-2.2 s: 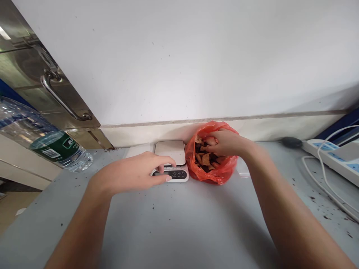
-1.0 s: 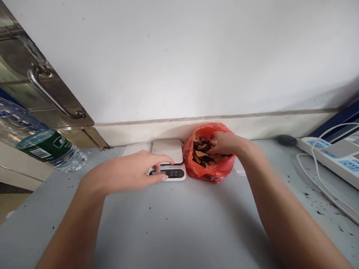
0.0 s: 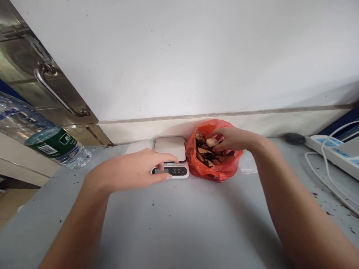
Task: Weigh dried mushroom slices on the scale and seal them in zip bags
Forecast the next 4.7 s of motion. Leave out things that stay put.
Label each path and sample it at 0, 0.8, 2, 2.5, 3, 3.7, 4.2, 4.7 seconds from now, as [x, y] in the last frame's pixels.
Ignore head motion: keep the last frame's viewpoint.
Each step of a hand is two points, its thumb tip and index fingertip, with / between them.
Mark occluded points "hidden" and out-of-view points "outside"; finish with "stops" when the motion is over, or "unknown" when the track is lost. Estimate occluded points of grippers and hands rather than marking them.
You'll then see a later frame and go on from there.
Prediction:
pale dried mushroom slice: [211, 141] [185, 131] [164, 146] stops
bunch of dark dried mushroom slices: [219, 139] [197, 133] [173, 152] [173, 152] [173, 152] [173, 152] hidden hidden
clear zip bag: hidden hidden hidden hidden [131, 165] [131, 162] [132, 150] [133, 152]
left hand: [167, 175]/[174, 166] [148, 159]/[151, 150] [145, 159]/[148, 149] [145, 159]/[148, 150] [138, 167]/[140, 158] [127, 167]/[131, 167] [138, 137]/[128, 135] [141, 138]/[132, 134]
right hand: [214, 150]/[211, 147] [187, 140]/[179, 132] [181, 146]/[174, 137] [172, 143]/[171, 133] [176, 134]/[174, 129] [175, 135]/[172, 132] [154, 148]/[144, 146] [150, 144]/[149, 147]

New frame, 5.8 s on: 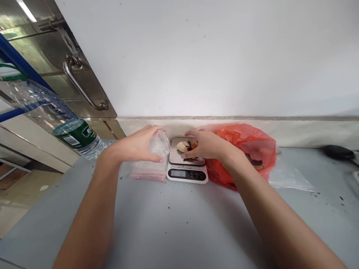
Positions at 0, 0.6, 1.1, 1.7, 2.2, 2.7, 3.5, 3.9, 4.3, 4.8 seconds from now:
pale dried mushroom slice: [182, 146] [182, 146] [182, 144] [183, 142] [176, 162] [199, 156] [195, 151] [190, 154] [193, 155] [190, 157]
bunch of dark dried mushroom slices: [192, 152] [201, 143] [167, 145] [168, 157] [169, 171] [187, 162] [185, 158] [181, 159] stops
clear zip bag: [157, 149] [161, 154] [164, 152] [158, 156] [176, 154] [195, 145] [195, 136] [192, 141] [194, 142] [192, 146]
left hand: [163, 159]/[164, 134] [170, 165]/[173, 141] [185, 156]/[182, 133] [170, 161]/[169, 145] [188, 157]/[196, 129] [200, 139]/[197, 135] [189, 120]/[182, 125] [186, 121]/[182, 124] [184, 122]/[184, 128] [188, 126]/[189, 134]
right hand: [185, 155]/[185, 141] [204, 154]/[199, 149] [172, 142]/[173, 133] [184, 145]/[180, 143] [198, 138]/[199, 139] [213, 125]/[221, 129] [212, 130]/[219, 126] [211, 137]/[221, 138] [211, 137]/[226, 141] [207, 138]/[217, 143]

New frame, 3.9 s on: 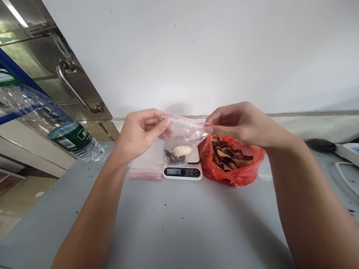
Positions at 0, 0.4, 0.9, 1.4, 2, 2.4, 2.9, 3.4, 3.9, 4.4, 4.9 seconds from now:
pale dried mushroom slice: [182, 151] [184, 153] [182, 154] [192, 154] [198, 158] [197, 160] [197, 162] [194, 156] [223, 160] hidden hidden
bunch of dark dried mushroom slices: [173, 157] [176, 159] [174, 159] [183, 159] [186, 161] [186, 163] [184, 166] [181, 162] [218, 164] [283, 133] [283, 139]
clear zip bag: [183, 139] [185, 140] [183, 144] [189, 145] [192, 148] [193, 148] [191, 152] [191, 146] [244, 150] [292, 140] [290, 147]
left hand: [177, 121]/[174, 124] [174, 122]/[175, 127] [178, 125]/[180, 133] [182, 129]/[185, 142] [186, 135]/[189, 141] [181, 132]/[187, 137] [185, 133]/[184, 146] [182, 123]/[181, 135] [218, 153]/[214, 143] [234, 160]/[238, 161] [230, 173]/[219, 183]
right hand: [200, 134]/[210, 136] [200, 135]/[214, 137] [197, 136]/[206, 140] [193, 136]/[210, 143] [192, 137]/[200, 143] [194, 136]/[201, 143] [187, 136]/[196, 145] [191, 137]/[213, 144] [256, 156]/[242, 154] [309, 145]/[278, 128] [262, 144]/[249, 144]

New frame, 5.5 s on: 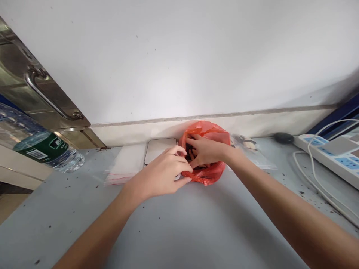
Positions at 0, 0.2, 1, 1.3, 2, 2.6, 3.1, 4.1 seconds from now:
bunch of brown dried mushroom slices: hidden hidden [191, 150] [194, 146] [149, 145] [151, 156] [156, 154] [150, 155]
narrow brown dried mushroom slice: hidden hidden hidden hidden [160, 187] [147, 185] [149, 188] [149, 146]
left hand: [188, 177]/[188, 189] [184, 173]/[188, 183] [182, 167]/[181, 177] [181, 166]/[181, 175] [145, 153]/[146, 153] [146, 192]/[144, 187] [141, 190]/[143, 191] [150, 150]/[149, 156]
right hand: [188, 169]/[190, 156] [188, 161]/[187, 152] [198, 155]/[189, 151] [202, 153]/[192, 149] [167, 148]/[158, 143] [164, 151]/[159, 148] [170, 149]/[167, 146] [174, 144]/[173, 143]

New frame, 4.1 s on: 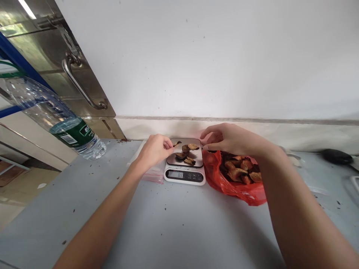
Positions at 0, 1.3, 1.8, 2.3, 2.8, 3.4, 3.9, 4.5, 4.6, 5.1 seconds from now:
bunch of brown dried mushroom slices: [187, 154] [187, 154] [187, 154] [187, 154] [187, 154] [182, 151] [188, 149] [146, 164] [146, 162] [145, 167]
clear zip bag: [150, 169] [150, 169] [153, 153] [153, 156] [168, 150] [154, 153] [162, 155] [156, 153] [155, 153] [158, 156]
left hand: [174, 148]/[172, 154] [145, 163]/[153, 160] [167, 144]/[156, 130] [168, 145]/[158, 133] [181, 168]/[184, 120] [161, 160]/[164, 135] [171, 168]/[171, 143] [178, 157]/[172, 141] [172, 156]/[168, 141] [176, 162]/[172, 141]
right hand: [205, 145]/[201, 143] [212, 152]/[204, 150] [179, 149]/[169, 146] [172, 143]/[176, 154] [170, 151]/[167, 143] [183, 162]/[178, 153] [194, 151]/[187, 150] [171, 141]/[170, 135] [179, 139]/[172, 136] [182, 143]/[181, 143]

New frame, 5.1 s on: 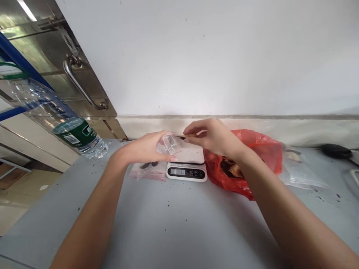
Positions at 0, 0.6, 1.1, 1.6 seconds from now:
bunch of brown dried mushroom slices: [149, 164] [193, 168] [188, 161] [188, 163]
clear zip bag: [160, 154] [193, 153] [191, 147] [192, 149]
left hand: [179, 159]/[174, 139] [194, 139]/[197, 137] [190, 128]/[181, 136] [184, 128]/[182, 138]
right hand: [185, 140]/[183, 141] [200, 133]/[209, 139] [206, 134]/[214, 128] [211, 142]/[225, 146]

